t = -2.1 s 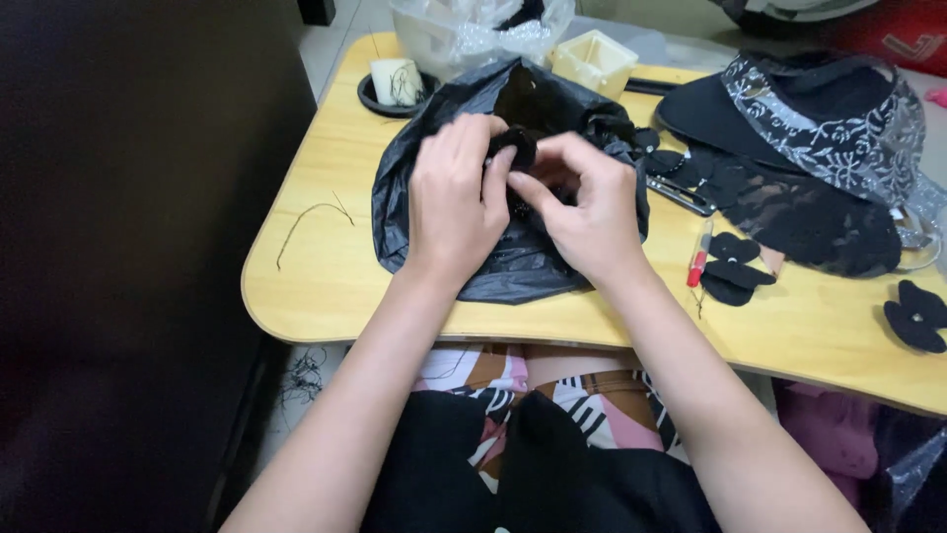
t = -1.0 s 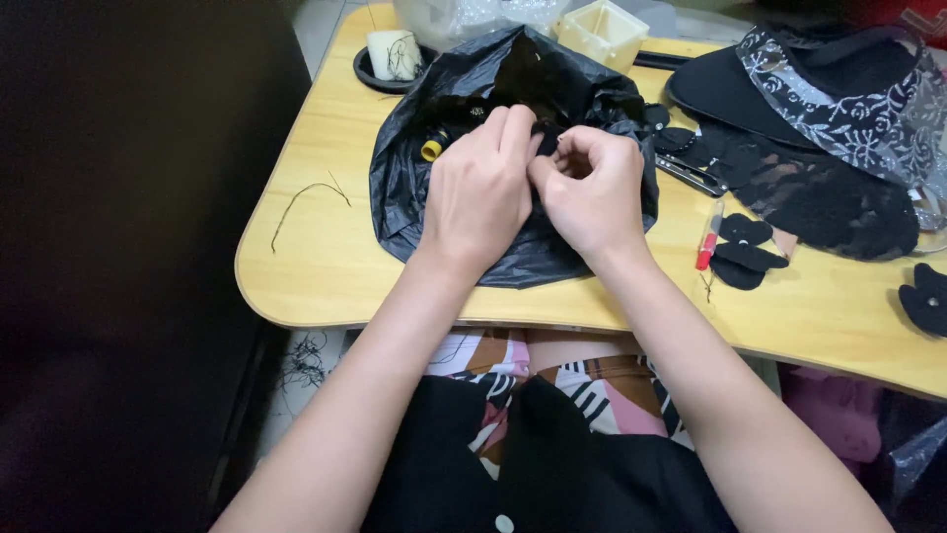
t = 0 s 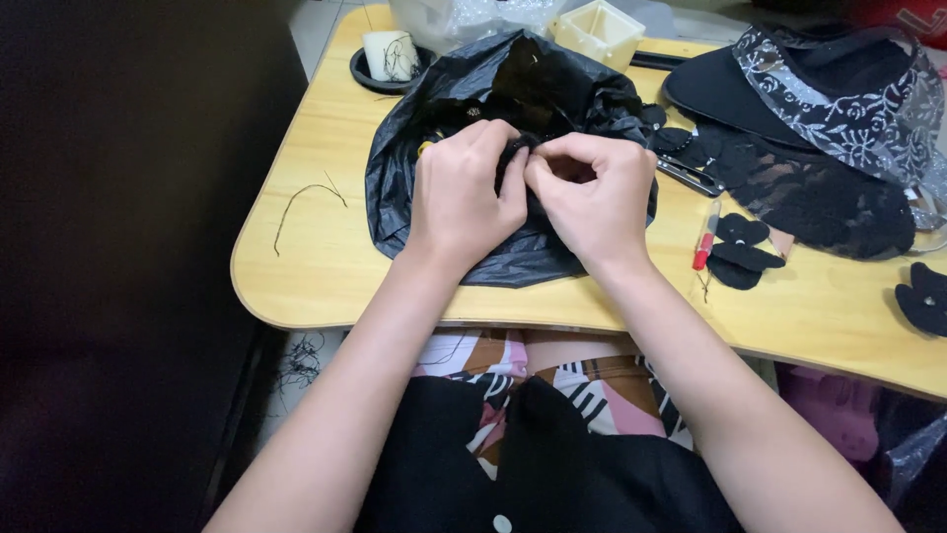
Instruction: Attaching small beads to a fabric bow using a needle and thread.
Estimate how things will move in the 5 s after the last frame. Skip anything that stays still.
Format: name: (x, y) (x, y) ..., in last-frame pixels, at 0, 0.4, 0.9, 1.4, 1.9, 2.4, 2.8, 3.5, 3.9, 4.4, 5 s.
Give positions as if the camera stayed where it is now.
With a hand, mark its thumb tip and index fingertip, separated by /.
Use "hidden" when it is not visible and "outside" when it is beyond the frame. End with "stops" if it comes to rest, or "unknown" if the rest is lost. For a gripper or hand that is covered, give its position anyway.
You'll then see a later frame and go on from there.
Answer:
black fabric bow with pearl bead: (518, 151) (505, 148) (506, 140) (501, 141) (512, 142) (521, 157) (520, 158) (493, 134) (512, 145) (442, 122) (463, 131)
metal thread snips: (690, 176) (690, 176) (690, 176) (690, 176) (690, 176) (690, 176) (690, 176) (690, 176) (690, 176) (690, 176) (668, 163)
left hand: (521, 145)/(519, 145) (506, 138)/(508, 140) (505, 129)/(519, 128) (501, 133)/(502, 139) (510, 135)/(515, 140) (526, 155)/(522, 158) (531, 154)/(516, 162) (502, 125)/(513, 121) (516, 136)/(524, 139) (448, 119)/(452, 103) (476, 124)/(483, 104)
right hand: (542, 155)/(526, 153) (536, 151)/(522, 151) (525, 143)/(520, 147) (525, 138)/(514, 155) (528, 159)/(527, 159) (540, 162)/(535, 155) (538, 161)/(538, 152) (517, 151)/(518, 143) (537, 151)/(533, 145) (583, 145)/(568, 138) (624, 117)/(602, 108)

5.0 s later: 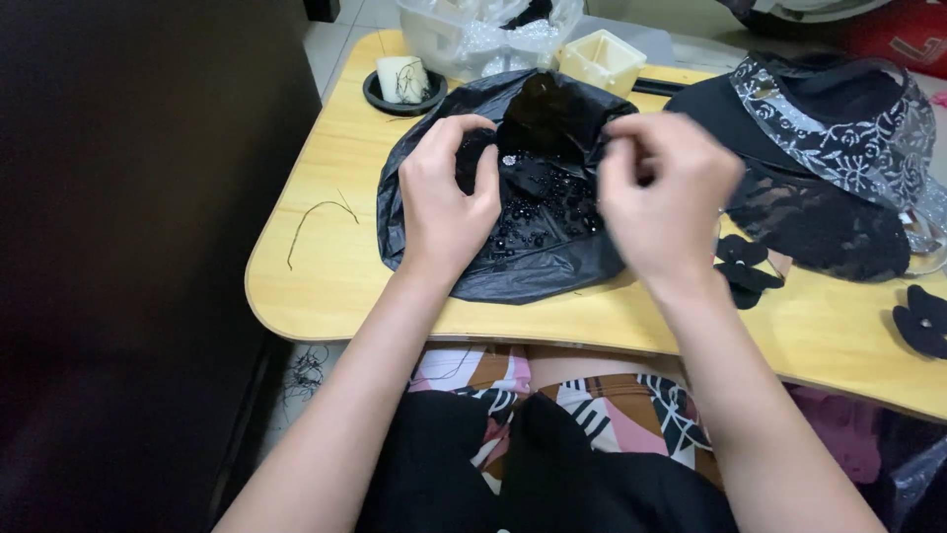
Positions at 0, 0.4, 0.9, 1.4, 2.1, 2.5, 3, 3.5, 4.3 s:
black fabric bow with pearl bead: (473, 152) (478, 157) (476, 156) (468, 154) (494, 167) (494, 151) (507, 176) (514, 187) (545, 169)
metal thread snips: (669, 186) (660, 179) (642, 133) (517, 165) (532, 170) (554, 162) (564, 174) (573, 187) (581, 208)
left hand: (486, 146)/(493, 128) (494, 151)/(502, 143) (488, 153)/(495, 141) (484, 150)/(488, 136) (500, 159)/(520, 146) (494, 150)/(504, 139) (485, 132)/(488, 129) (494, 125)/(504, 143) (478, 123)/(484, 143)
right hand: (627, 141)/(606, 133) (668, 190)/(658, 194) (658, 119)/(653, 162) (521, 173)/(513, 185) (532, 173)/(531, 190) (545, 170)/(556, 185) (523, 144)/(517, 156) (522, 151)/(520, 167) (570, 132)/(561, 155)

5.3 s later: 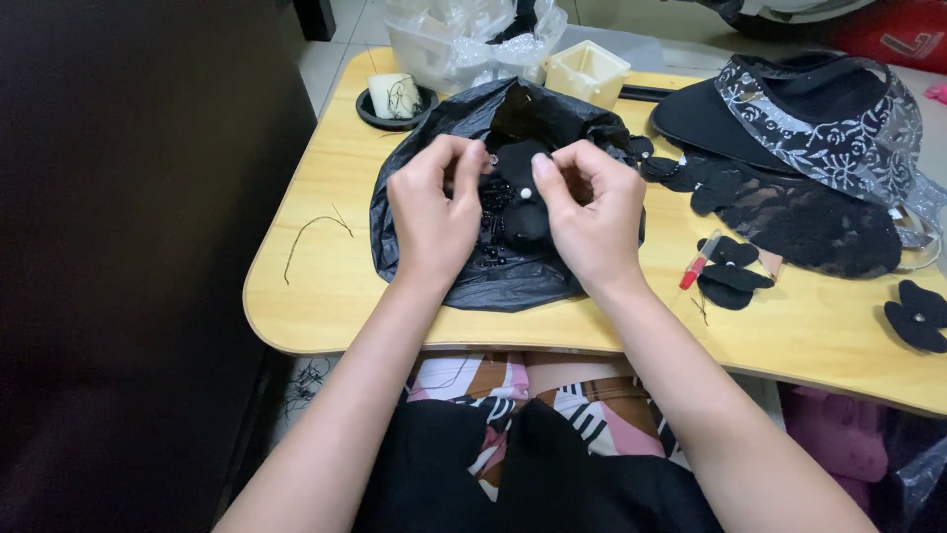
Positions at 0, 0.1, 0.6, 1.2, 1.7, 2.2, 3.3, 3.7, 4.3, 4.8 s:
black fabric bow with pearl bead: (524, 192) (528, 189) (501, 175) (498, 159) (499, 181) (502, 186) (483, 173) (489, 174) (492, 189) (493, 187)
left hand: (473, 142)/(489, 157) (466, 135)/(490, 157) (473, 140)/(484, 161) (465, 152)/(472, 154) (499, 165)/(496, 174) (507, 179)/(516, 183) (476, 156)/(485, 157) (483, 156)/(497, 157) (494, 168)/(505, 174) (486, 169)/(497, 170)
right hand: (545, 156)/(538, 178) (551, 152)/(544, 175) (559, 146)/(554, 143) (528, 170)/(529, 173) (535, 173)/(518, 162) (534, 177)/(521, 159) (499, 178)/(500, 188) (524, 168)/(514, 181) (518, 172)/(507, 173) (528, 171)/(523, 159)

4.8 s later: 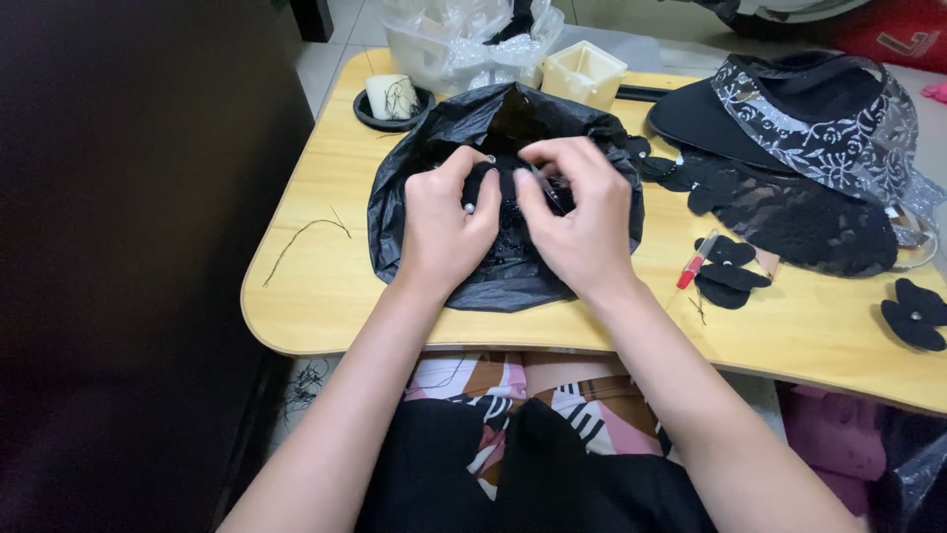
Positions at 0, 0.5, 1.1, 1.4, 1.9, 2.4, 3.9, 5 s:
black fabric bow with pearl bead: (491, 187) (486, 186) (502, 175) (504, 175) (484, 159) (512, 170) (532, 182) (494, 174)
left hand: (484, 169)/(495, 170) (503, 167)/(505, 174) (473, 154)/(489, 147) (519, 171)/(507, 164) (483, 161)/(479, 153) (508, 172)/(516, 166) (517, 180)/(530, 185) (502, 170)/(506, 182)
right hand: (526, 170)/(521, 159) (545, 156)/(541, 178) (494, 178)/(490, 182) (540, 150)/(531, 173) (546, 145)/(546, 172) (535, 152)/(527, 153) (555, 156)/(544, 165) (523, 166)/(514, 186)

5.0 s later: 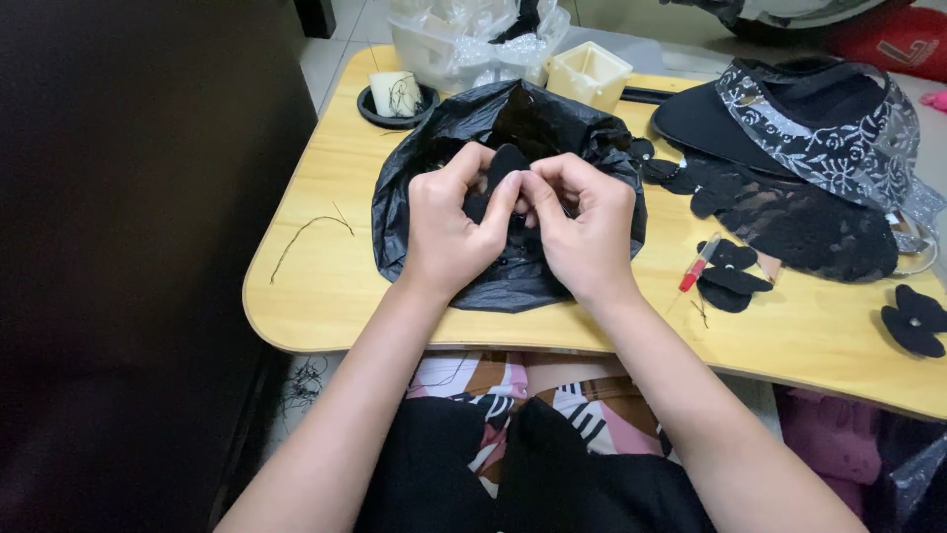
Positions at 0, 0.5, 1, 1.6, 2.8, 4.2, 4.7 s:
black fabric bow with pearl bead: (500, 175) (508, 175) (491, 173) (313, 202) (232, 192) (332, 258) (332, 258)
needle with black thread: (314, 219) (314, 219) (314, 219) hidden (323, 220) (362, 188) (362, 162)
left hand: (508, 171)/(512, 182) (518, 169)/(517, 171) (494, 161)/(501, 169) (332, 183)/(337, 186) (258, 176)/(265, 173) (350, 193)/(364, 199) (364, 190)/(374, 192)
right hand: (529, 167)/(520, 186) (559, 155)/(540, 179) (542, 144)/(526, 156) (359, 161)/(361, 180) (347, 219)/(359, 218) (377, 172)/(370, 170) (357, 128)/(358, 113)

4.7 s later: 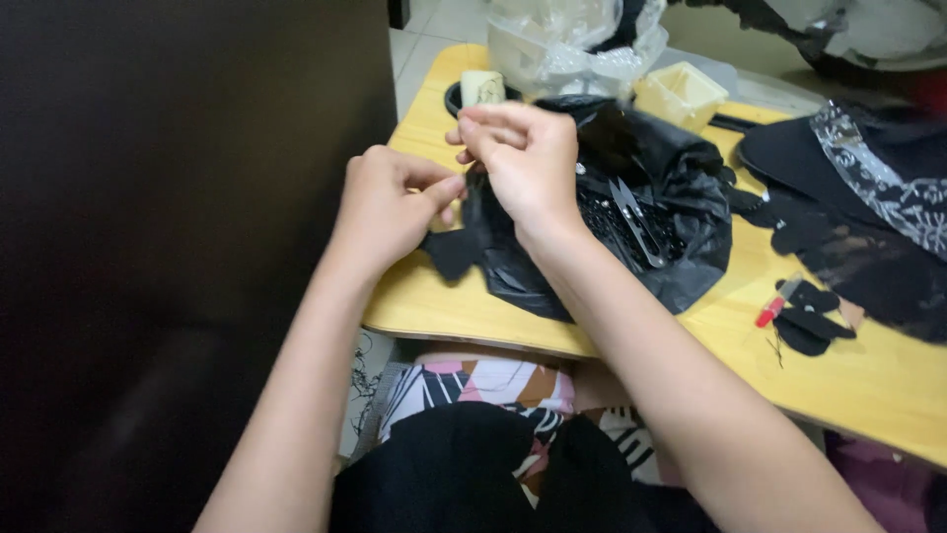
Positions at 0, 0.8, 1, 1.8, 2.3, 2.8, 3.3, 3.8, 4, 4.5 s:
black fabric bow with pearl bead: (447, 252) (447, 252) (447, 252) (447, 252) (536, 199) (575, 220) (576, 230) (584, 225) (583, 218) (605, 224)
needle with black thread: (463, 155) (460, 140) (457, 145) (466, 124) hidden hidden hidden hidden hidden hidden
white wax candle stub: (482, 90) (482, 90) (481, 89) (471, 83) (512, 91) stops
left hand: (456, 182)/(464, 186) (461, 166)/(464, 190) (460, 169)/(462, 192) (342, 111)/(366, 113) (450, 87)/(476, 96) (526, 186)/(516, 203) (512, 233)/(485, 219) (550, 237)/(544, 213) (545, 223)/(533, 205) (564, 214)/(557, 197)
right hand: (459, 122)/(461, 107) (488, 97)/(491, 101) (482, 99)/(479, 101) (435, 68)/(458, 58) (507, 186)/(510, 176) (572, 214)/(576, 203) (558, 222)/(562, 215) (570, 205)/(576, 199) (584, 200)/(580, 205) (607, 195)/(599, 218)

